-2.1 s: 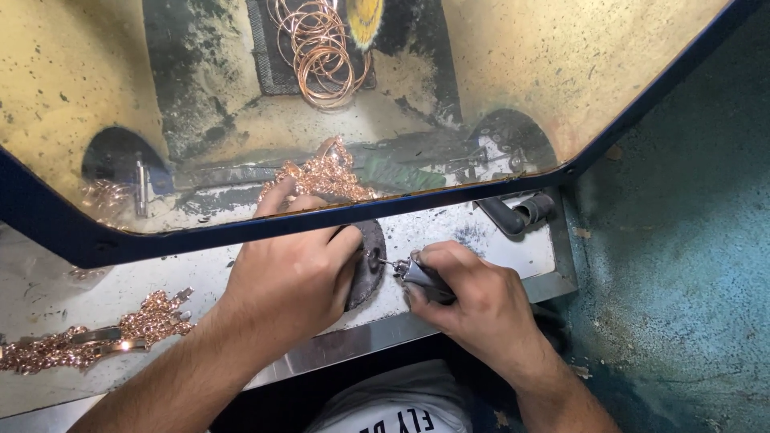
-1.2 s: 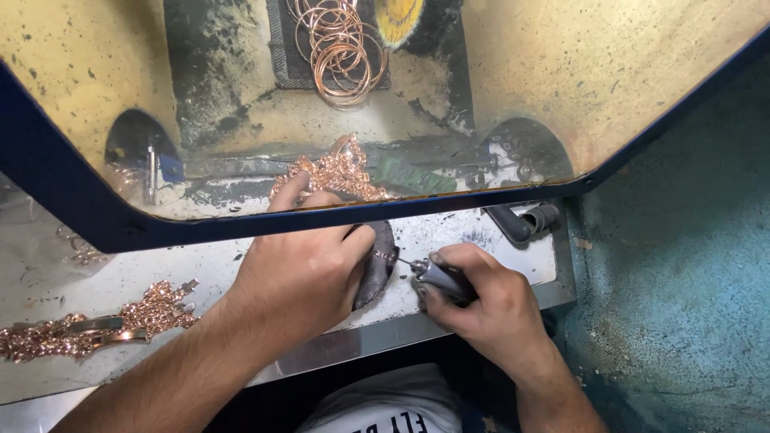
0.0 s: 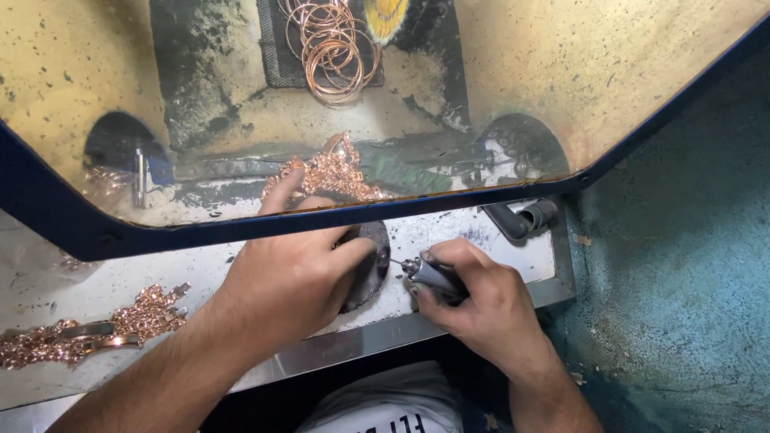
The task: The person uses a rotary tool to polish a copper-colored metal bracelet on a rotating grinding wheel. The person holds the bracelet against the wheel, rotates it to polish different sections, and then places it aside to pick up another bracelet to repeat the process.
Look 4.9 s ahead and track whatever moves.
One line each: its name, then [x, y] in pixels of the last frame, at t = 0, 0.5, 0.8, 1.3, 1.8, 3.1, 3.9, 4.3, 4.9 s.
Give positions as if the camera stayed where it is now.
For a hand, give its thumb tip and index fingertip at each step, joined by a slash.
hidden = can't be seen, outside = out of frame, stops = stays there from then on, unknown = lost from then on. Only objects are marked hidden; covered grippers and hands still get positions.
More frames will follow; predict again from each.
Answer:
gray handheld rotary tool: [436, 277] [432, 279] [445, 278] [448, 278] [453, 276] [475, 265] [422, 268] [422, 262] [419, 276]
copper chain bracelet with plate: [379, 254] [377, 257] [334, 247] [310, 254] [336, 298] [363, 265] stops
left hand: [346, 249]/[353, 261] [342, 249]/[351, 262] [336, 255]/[376, 246] [279, 255]/[282, 235] [335, 304]/[350, 289] [364, 294]/[373, 229] [366, 290]/[374, 234] [364, 287]/[372, 231] [365, 293]/[376, 227]
right hand: [422, 291]/[433, 257] [420, 293]/[431, 260] [427, 293]/[439, 257] [431, 291]/[448, 266] [436, 288]/[450, 261] [454, 273]/[469, 250] [402, 280]/[417, 254] [405, 276]/[416, 252] [403, 296]/[419, 266]

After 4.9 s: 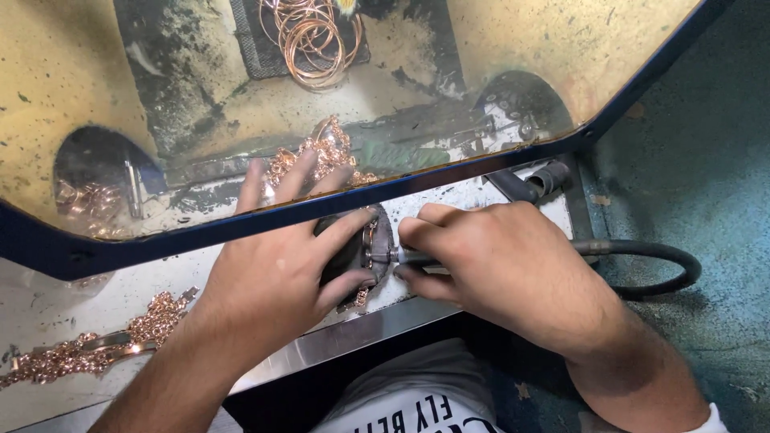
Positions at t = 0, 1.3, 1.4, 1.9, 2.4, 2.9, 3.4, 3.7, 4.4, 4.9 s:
gray handheld rotary tool: [421, 257] [422, 247] [419, 249] [425, 242] [444, 242] [494, 207] [494, 231] [492, 231] [430, 268] [417, 268]
copper chain bracelet with plate: [367, 253] [368, 254] [368, 254] [368, 253] [367, 254] [374, 246] [371, 316] [360, 267] [363, 273] [366, 275]
left hand: [367, 280]/[370, 212] [371, 282]/[372, 209] [368, 281]/[371, 210] [370, 282]/[373, 209] [368, 281]/[373, 214] [368, 283]/[350, 270] [363, 321]/[362, 294] [351, 251]/[369, 250] [360, 305]/[365, 235] [367, 307]/[360, 242]
right hand: [407, 280]/[419, 248] [411, 267]/[428, 235] [410, 271]/[428, 241] [407, 259]/[436, 236] [421, 258]/[426, 223] [469, 213]/[491, 187] [474, 237]/[492, 216] [472, 236]/[490, 215] [415, 286]/[424, 255] [406, 282]/[424, 261]

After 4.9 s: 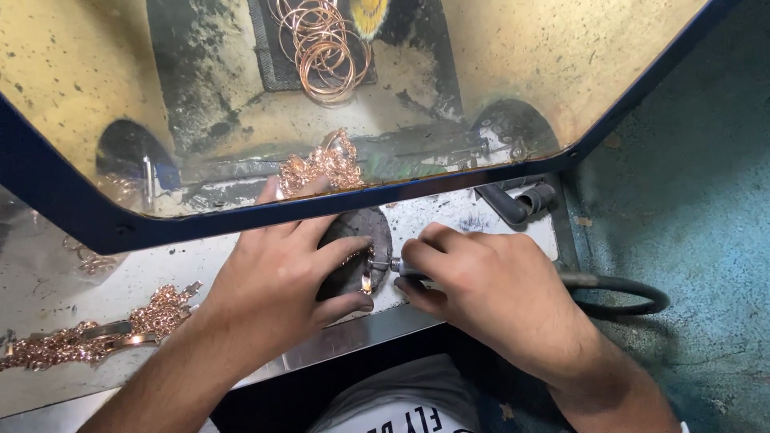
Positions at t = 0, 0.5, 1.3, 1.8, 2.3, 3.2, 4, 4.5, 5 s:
gray handheld rotary tool: [416, 271] [415, 271] [428, 272] [427, 271] [450, 270] [427, 275] [424, 274] stops
left hand: [366, 308]/[364, 244] [367, 306]/[367, 244] [369, 304]/[367, 245] [369, 302]/[367, 244] [373, 317]/[379, 230] [369, 294]/[369, 242] stops
right hand: [405, 284]/[423, 264] [408, 297]/[410, 256] [410, 288]/[424, 262] [407, 283]/[427, 262] [430, 283]/[443, 253] [405, 290]/[422, 265] stops

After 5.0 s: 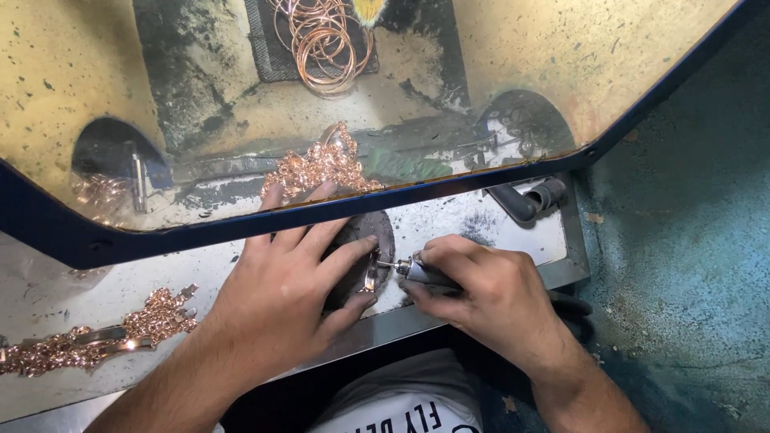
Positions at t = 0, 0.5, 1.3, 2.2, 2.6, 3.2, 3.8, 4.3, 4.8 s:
gray handheld rotary tool: [428, 272] [428, 278] [429, 289] [491, 252] [486, 254] [485, 255] stops
copper chain bracelet with plate: [369, 277] [369, 276] [372, 277] [374, 276] [377, 286] [276, 302] [247, 298] [318, 273] [314, 266]
left hand: [373, 293]/[371, 242] [372, 296]/[374, 241] [373, 301]/[374, 242] [386, 329]/[354, 289] [366, 315]/[358, 304] [244, 330]/[251, 320] [223, 348]/[249, 311] [290, 280]/[299, 267] [255, 274]/[297, 259]
right hand: [408, 287]/[427, 262] [409, 294]/[427, 268] [412, 306]/[428, 278] [472, 256]/[486, 232] [471, 264]/[487, 240] [467, 262]/[487, 237] [464, 257]/[485, 228] stops

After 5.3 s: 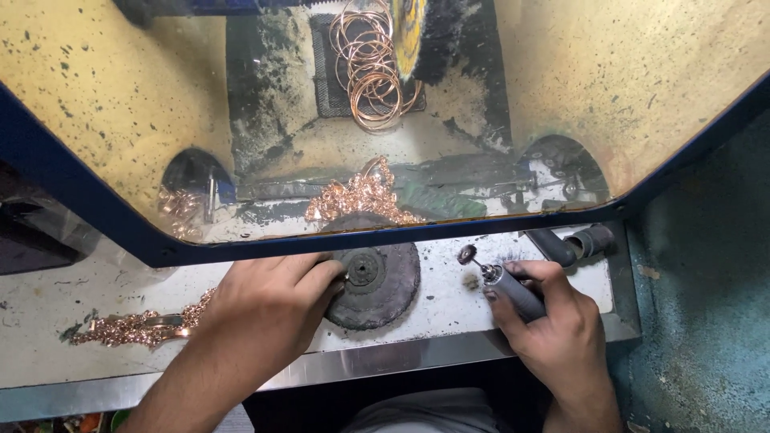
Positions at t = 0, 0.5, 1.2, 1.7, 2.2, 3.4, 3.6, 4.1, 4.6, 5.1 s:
copper chain bracelet with plate: [343, 278] hidden hidden hidden [332, 282] [277, 310] [247, 310] [136, 330] hidden hidden
left hand: [336, 284]/[337, 268] [318, 292]/[338, 279] [355, 306]/[348, 299] [349, 306]/[360, 287] [334, 293]/[335, 272] [254, 323]/[253, 320] [209, 344]/[206, 338] [90, 369]/[74, 329] [335, 206]/[337, 174] [327, 199]/[321, 194]

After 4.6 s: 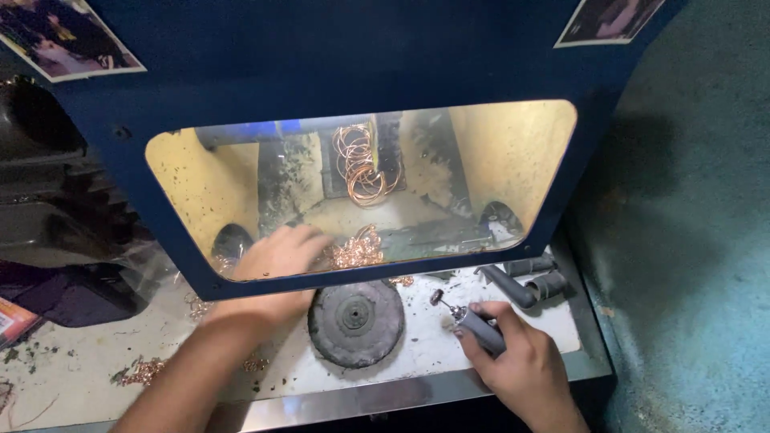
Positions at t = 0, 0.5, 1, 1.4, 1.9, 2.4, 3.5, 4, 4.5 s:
gray handheld rotary tool: [481, 332] [482, 330] [480, 329] [479, 329] [480, 329] [481, 328] [412, 367] [432, 367] [472, 348]
copper chain bracelet with plate: hidden hidden [318, 249] [327, 290] [353, 322] [355, 323] [357, 330] [357, 332] [374, 328]
left hand: [332, 262]/[336, 239] [325, 256]/[321, 254] [311, 267]/[300, 264] [327, 304]/[316, 284] [336, 302]/[352, 281] [363, 360]/[363, 338] [347, 344]/[349, 309] [361, 352]/[347, 319] [379, 357]/[372, 313]
right hand: [464, 337]/[478, 314] [465, 337]/[479, 312] [464, 336]/[478, 312] [458, 339]/[477, 313] [462, 337]/[482, 311] [461, 338]/[483, 310] [390, 384]/[388, 333] [406, 382]/[413, 337] [453, 357]/[468, 327]

